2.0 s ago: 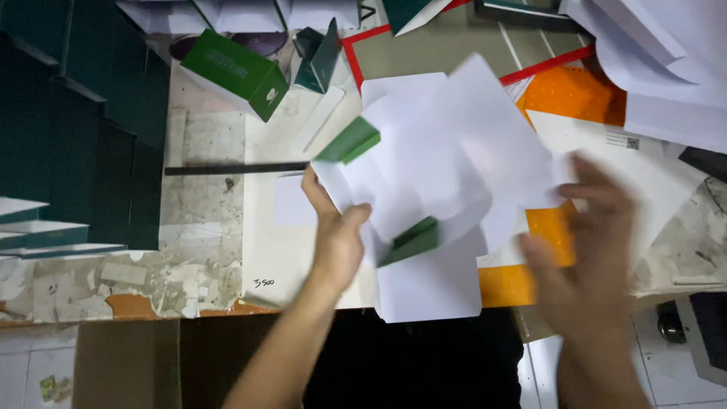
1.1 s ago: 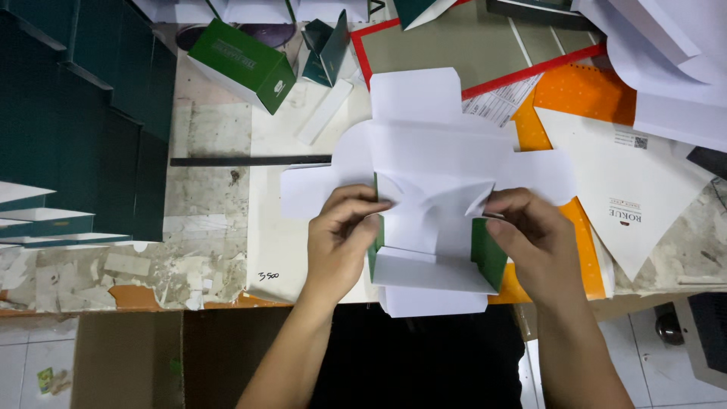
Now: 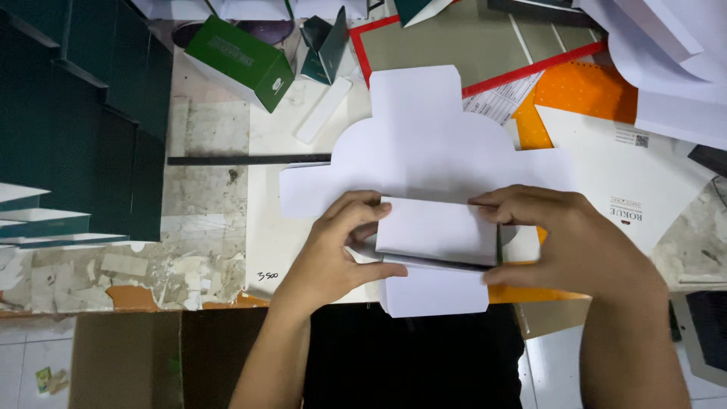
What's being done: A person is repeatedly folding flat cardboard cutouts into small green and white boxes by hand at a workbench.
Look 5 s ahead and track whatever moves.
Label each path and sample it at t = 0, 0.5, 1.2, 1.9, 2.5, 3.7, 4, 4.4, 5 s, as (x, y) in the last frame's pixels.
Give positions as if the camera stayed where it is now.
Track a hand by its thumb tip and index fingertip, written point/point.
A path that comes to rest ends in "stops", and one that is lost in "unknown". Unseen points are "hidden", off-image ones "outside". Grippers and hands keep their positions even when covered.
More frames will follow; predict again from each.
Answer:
green and white cardboard box: (436, 233) (440, 235) (437, 234) (473, 168) (439, 176) (443, 259) (440, 265) (435, 263) (429, 260)
left hand: (403, 279)/(392, 223) (390, 227)/(388, 214) (398, 215)/(411, 212) (430, 208)/(421, 130) (425, 213)/(388, 140) (435, 187)/(466, 147) (424, 192)/(473, 131) (417, 196)/(464, 135) (412, 205)/(463, 135)
right hand: (486, 290)/(495, 235) (480, 247)/(468, 212) (485, 213)/(476, 215) (478, 165)/(518, 101) (475, 203)/(477, 163) (459, 221)/(467, 198) (454, 225)/(459, 199) (447, 223)/(455, 186) (450, 208)/(453, 181)

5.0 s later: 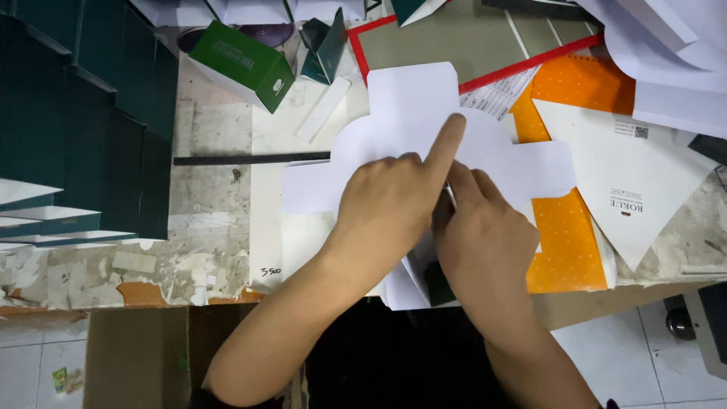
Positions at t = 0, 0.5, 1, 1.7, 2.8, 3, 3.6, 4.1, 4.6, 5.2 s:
green and white cardboard box: (426, 252) (431, 216) (440, 235) (448, 167) (427, 255) (424, 256) (425, 263) (441, 241) (437, 242) (416, 271)
left hand: (408, 199)/(455, 129) (387, 227)/(388, 167) (390, 246)/(409, 182) (440, 238)/(370, 199) (411, 195)/(421, 190) (410, 195)/(431, 175) (397, 197)/(455, 138) (427, 224)/(433, 124) (401, 235)/(411, 159) (413, 213)/(427, 165)
right hand: (446, 201)/(448, 175) (456, 196)/(455, 165) (463, 196)/(443, 167) (496, 179)/(539, 124) (450, 197)/(444, 170) (450, 202)/(451, 202) (441, 222)/(438, 188) (453, 211)/(456, 167) (435, 201)/(432, 175) (437, 226)/(425, 194)

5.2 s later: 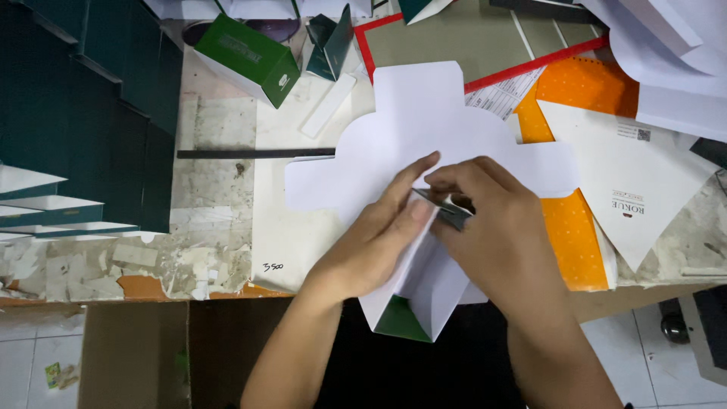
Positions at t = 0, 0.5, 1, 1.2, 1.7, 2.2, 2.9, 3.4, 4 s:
green and white cardboard box: (423, 267) (401, 266) (427, 238) (425, 248) (428, 244) (419, 256) hidden hidden hidden
left hand: (423, 208)/(435, 161) (401, 256)/(437, 185) (405, 221)/(400, 221) (366, 228)/(385, 236) (372, 221)/(385, 231) (370, 229)/(386, 236) (260, 329)/(242, 285) (382, 275)/(398, 269) (393, 254)/(381, 204)
right hand: (444, 223)/(433, 190) (436, 261)/(431, 257) (471, 217)/(458, 219) (479, 227)/(469, 233) (451, 223)/(445, 221) (419, 262)/(439, 234) (474, 322)/(455, 255) (482, 300)/(469, 265) (470, 246)/(494, 181)

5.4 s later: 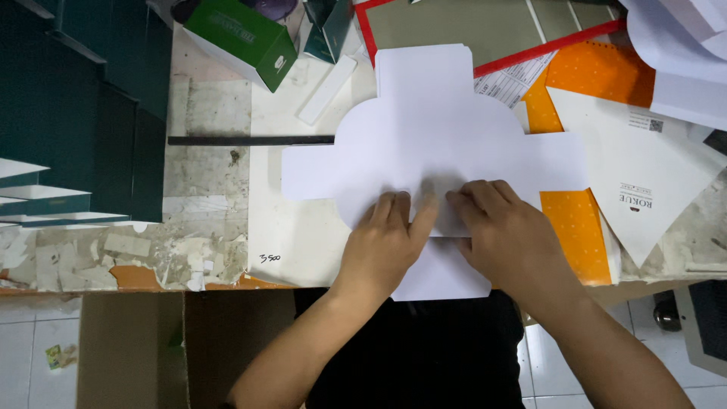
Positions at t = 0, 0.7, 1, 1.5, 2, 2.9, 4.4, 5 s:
left hand: (397, 217)/(426, 192) (400, 189)/(418, 152) (403, 181)/(410, 143) (399, 176)/(395, 135) (489, 234)/(451, 154) (416, 189)/(405, 157) (423, 245)/(410, 260) (406, 260)/(417, 260)
right hand: (471, 240)/(456, 200) (469, 181)/(463, 150) (469, 175)/(466, 136) (476, 187)/(475, 153) (478, 190)/(481, 152) (475, 198)/(473, 166) (463, 285)/(432, 274) (479, 261)/(464, 253)

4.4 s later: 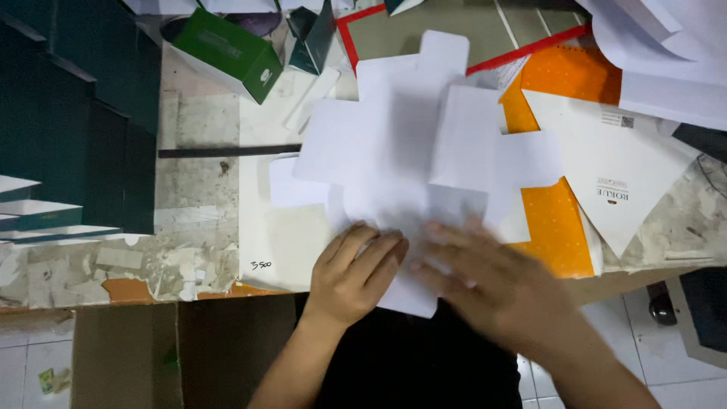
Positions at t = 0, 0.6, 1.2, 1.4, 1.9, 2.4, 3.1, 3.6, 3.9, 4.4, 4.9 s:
white and green cardboard box cutout: (415, 165) (418, 159) (413, 155) (412, 156) (415, 153) (416, 154) (414, 151) stops
left hand: (405, 244)/(394, 259) (391, 260)/(402, 259) (395, 263)/(398, 254) (399, 254)/(396, 253) (403, 236)/(412, 209) (397, 224)/(408, 214) (398, 223)/(420, 193) (401, 214)/(426, 164) (394, 198)/(413, 112) (403, 180)/(408, 146) (406, 177)/(389, 138)
right hand: (445, 280)/(414, 271) (463, 259)/(448, 251) (459, 262)/(449, 253) (466, 259)/(447, 249) (441, 241)/(480, 193) (437, 245)/(432, 229) (442, 244)/(456, 192) (454, 235)/(444, 173) (446, 193)/(439, 155) (439, 173)/(443, 138) (444, 194)/(444, 158)

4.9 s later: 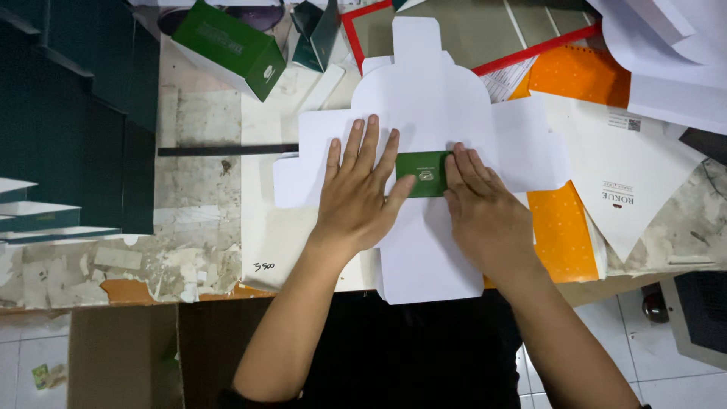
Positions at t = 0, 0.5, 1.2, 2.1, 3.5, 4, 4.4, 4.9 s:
white and green cardboard box cutout: (424, 148) (425, 147) (423, 147) (425, 145) (420, 170) (417, 163) (416, 162) (411, 163)
left hand: (414, 180)/(396, 139) (454, 227)/(411, 157) (435, 212)/(413, 161) (426, 192)/(419, 159) (377, 249)/(390, 243) (383, 238)/(376, 194) (401, 226)/(398, 216) (422, 248)/(415, 209)
right hand: (450, 196)/(451, 160) (452, 199)/(451, 161) (463, 199)/(461, 166) (439, 196)/(439, 165) (466, 244)/(459, 235) (456, 237)/(481, 228) (455, 229)/(445, 216) (435, 240)/(436, 208)

